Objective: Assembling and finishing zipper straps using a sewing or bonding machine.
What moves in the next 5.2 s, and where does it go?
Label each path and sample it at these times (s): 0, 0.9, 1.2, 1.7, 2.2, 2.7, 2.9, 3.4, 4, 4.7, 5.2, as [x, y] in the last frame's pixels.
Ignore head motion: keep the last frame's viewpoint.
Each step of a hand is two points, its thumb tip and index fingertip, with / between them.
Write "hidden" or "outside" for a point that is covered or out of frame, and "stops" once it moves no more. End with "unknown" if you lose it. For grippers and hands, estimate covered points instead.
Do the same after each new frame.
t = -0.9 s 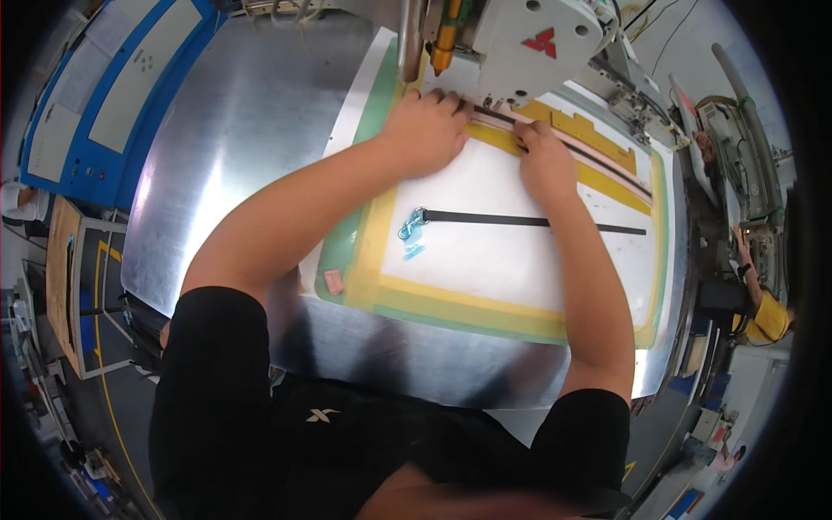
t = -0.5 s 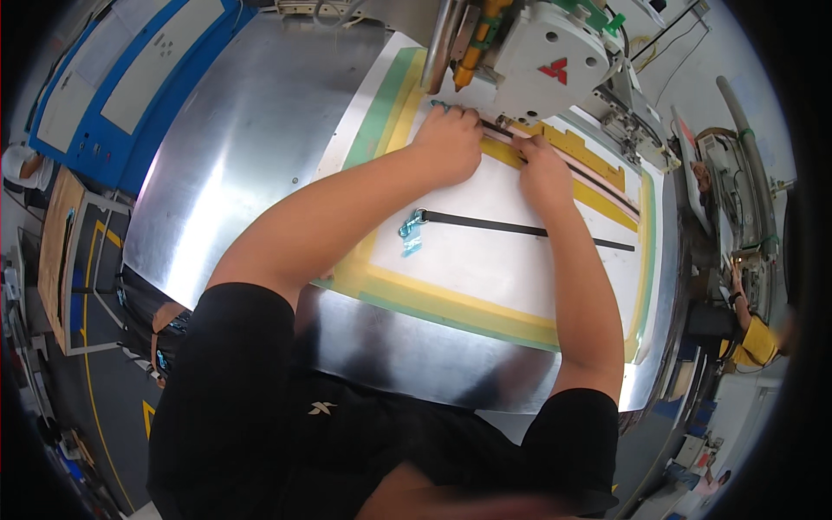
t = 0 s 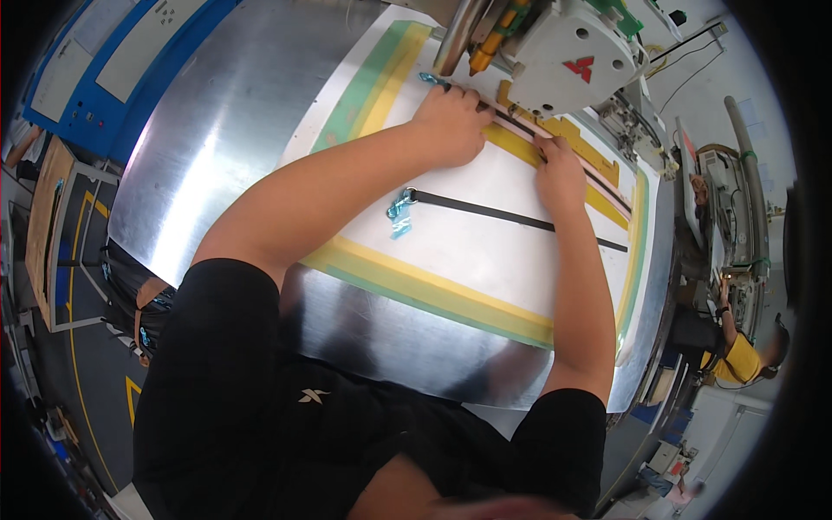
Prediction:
black zipper strap with blue-wrapped end: [536, 135] [540, 138] [538, 135] [540, 135] [534, 129] [522, 123] [516, 119] [515, 115] [518, 99] [491, 87] [516, 117]
left hand: [481, 134]/[478, 110] [522, 159]/[514, 132] [532, 164]/[526, 137] [543, 171]/[540, 144] [547, 175]/[544, 147] [558, 181]/[552, 155] [563, 182]/[559, 155] [573, 187]/[570, 161] [584, 194]/[587, 182] [580, 180]/[578, 164] [396, 58]/[377, 49]
right hand: [549, 163]/[536, 141] [567, 173]/[555, 151] [568, 175]/[557, 152] [581, 183]/[571, 161] [590, 192]/[580, 170] [596, 193]/[585, 172] [606, 200]/[596, 179] [615, 204]/[606, 186] [623, 195]/[617, 182] [615, 189]/[606, 171] [608, 207]/[599, 185]

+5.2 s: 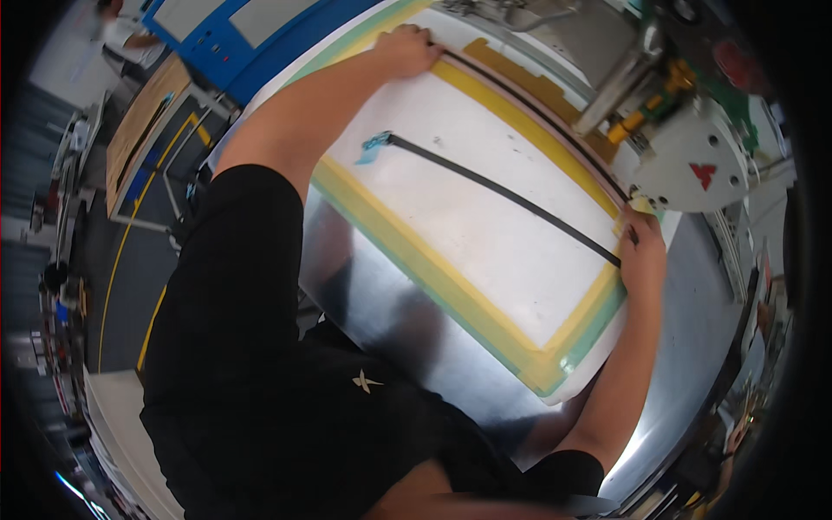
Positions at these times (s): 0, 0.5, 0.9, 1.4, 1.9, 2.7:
black zipper strap with blue-wrapped end: [541, 113] [536, 116] [449, 158] [425, 178] [585, 189] outside
black zipper strap with blue-wrapped end: [510, 194] [510, 194] [510, 194] [510, 194] [510, 194] [540, 184]
small black thread snips: [633, 234] [626, 233] [623, 230] [607, 196] hidden hidden
left hand: [440, 49]/[430, 41] [380, 33]/[361, 43] [284, 124]/[269, 145] [283, 142]/[271, 161] [421, 96]/[408, 93] [403, 121]/[409, 117]
right hand: [632, 234]/[627, 207] [625, 237]/[625, 213] [616, 236]/[626, 218] [600, 200]/[604, 187] [705, 314]/[706, 313] unknown

